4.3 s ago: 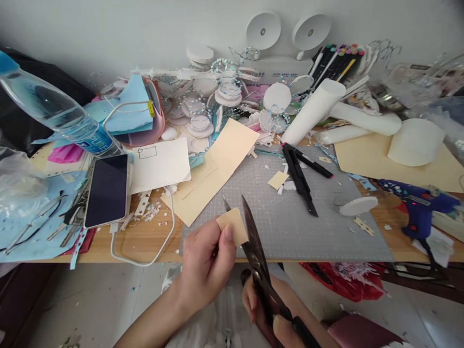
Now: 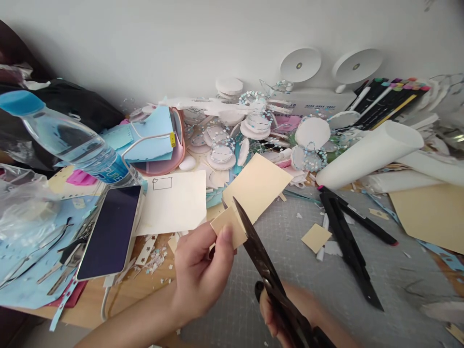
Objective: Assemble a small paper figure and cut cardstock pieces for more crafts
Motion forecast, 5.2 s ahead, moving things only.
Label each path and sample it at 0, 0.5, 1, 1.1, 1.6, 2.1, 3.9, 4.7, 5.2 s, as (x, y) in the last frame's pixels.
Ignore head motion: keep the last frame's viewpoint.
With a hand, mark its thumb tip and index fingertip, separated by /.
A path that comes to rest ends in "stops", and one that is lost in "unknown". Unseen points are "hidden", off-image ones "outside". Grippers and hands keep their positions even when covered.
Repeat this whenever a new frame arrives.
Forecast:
small yellow cardstock pieces: (230, 227) (230, 226) (232, 226) (231, 225) (232, 226) (231, 227) (228, 223) (287, 337) outside
left hand: (227, 228)/(221, 262) (228, 227)/(222, 263) (228, 228)/(224, 262) (228, 228)/(225, 263) (230, 229)/(223, 267) (230, 230)/(224, 267) (225, 220)/(222, 255) (284, 338)/outside outside
right hand: (256, 301)/(267, 318) (249, 290)/(265, 316) (254, 297)/(269, 320) (255, 297)/(273, 322) (267, 313)/(281, 326) (262, 304)/(281, 324) (271, 296)/(296, 337) unknown

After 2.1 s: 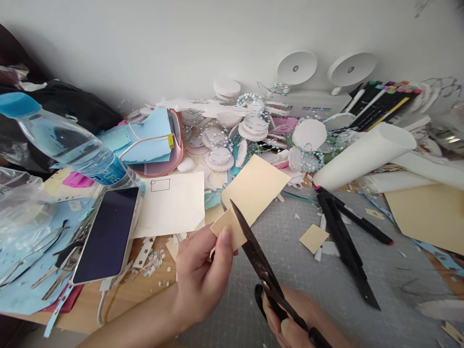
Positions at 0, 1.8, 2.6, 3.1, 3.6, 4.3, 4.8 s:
large black-handled scissors: (267, 276) (266, 274) hidden hidden hidden (338, 280) (348, 284)
small yellow cardstock pieces: (229, 229) (226, 224) (285, 339) outside outside (248, 325) outside
left hand: (228, 232)/(223, 269) (224, 221)/(221, 257) (282, 340)/outside outside outside (255, 323)/outside outside
right hand: (261, 306)/(280, 326) (269, 298)/(295, 338) unknown

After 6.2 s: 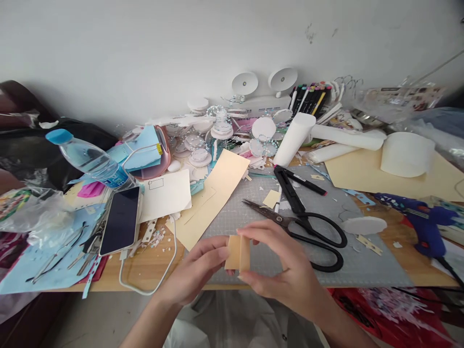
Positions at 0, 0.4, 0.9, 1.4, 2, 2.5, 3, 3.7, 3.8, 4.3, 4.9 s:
large black-handled scissors: (291, 223) (291, 223) (288, 223) (290, 226) (332, 199) (366, 178) (334, 174) stops
small yellow cardstock pieces: (237, 252) (242, 243) (235, 227) (226, 230) (225, 230) (234, 227) (232, 231) (243, 233) (243, 233) (254, 233) (252, 225)
left hand: (232, 248)/(241, 264) (240, 241)/(255, 250) (234, 224)/(231, 245) (228, 228)/(222, 245) (227, 228)/(223, 239) (233, 225)/(231, 225) (231, 228)/(230, 224) (245, 233)/(244, 234) (242, 233)/(241, 231) (171, 184)/(175, 184) (184, 188)/(184, 179)
right hand: (240, 270)/(238, 235) (240, 256)/(239, 225) (304, 245)/(301, 231) (312, 242)/(308, 230) unknown

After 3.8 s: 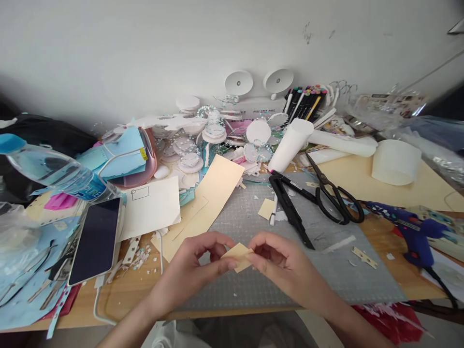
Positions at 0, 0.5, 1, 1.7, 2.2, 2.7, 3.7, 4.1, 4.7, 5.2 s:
small yellow cardstock pieces: (239, 257) (250, 248) (247, 238) hidden hidden (250, 230) stops
white foam board with a round hole: (169, 122) (169, 122) (169, 122) (157, 121) (122, 92) (157, 176) (183, 226) (185, 238) (178, 240) (181, 240)
black utility knife: (291, 210) (291, 210) (291, 210) (291, 210) (291, 210) (291, 210) (291, 210) (291, 210) (293, 210) (283, 195)
left hand: (238, 259)/(236, 253) (156, 199)/(161, 198) (171, 201)/(171, 189) (186, 128)/(189, 121) (130, 76)/(151, 79) (133, 276)/(163, 256) (223, 301)/(233, 258) (223, 294)/(235, 252) (220, 293)/(226, 253) (226, 284)/(227, 247)
right hand: (248, 253)/(249, 259) (252, 242)/(259, 254) (251, 244)/(250, 240) unknown

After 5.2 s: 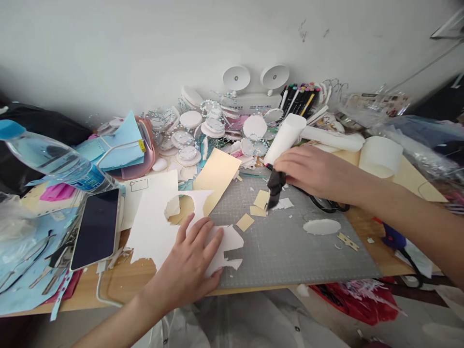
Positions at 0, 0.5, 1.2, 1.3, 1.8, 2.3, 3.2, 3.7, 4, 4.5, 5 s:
white foam board with a round hole: (180, 229) (188, 229) (191, 232) (191, 231) stops
black utility knife: (276, 184) (297, 236) (270, 255) (269, 251) (261, 245) (266, 257) (260, 259) (266, 267) (271, 271) (289, 258) (315, 239)
left hand: (222, 266)/(224, 234) (236, 273)/(229, 231) (228, 265)/(230, 228) (228, 265)/(232, 228) (227, 263)/(232, 228) (231, 261)/(232, 228) (232, 260)/(231, 227) (230, 261)/(231, 228) (228, 262)/(231, 228) (227, 263)/(231, 228) (227, 257)/(233, 228)
right hand: (281, 175)/(274, 176) (304, 251)/(295, 236) (275, 265)/(265, 256) (274, 262)/(267, 258) (271, 255)/(262, 254) (282, 273)/(270, 267) (289, 296)/(265, 264) (303, 307)/(270, 272) (311, 312)/(276, 280) unknown

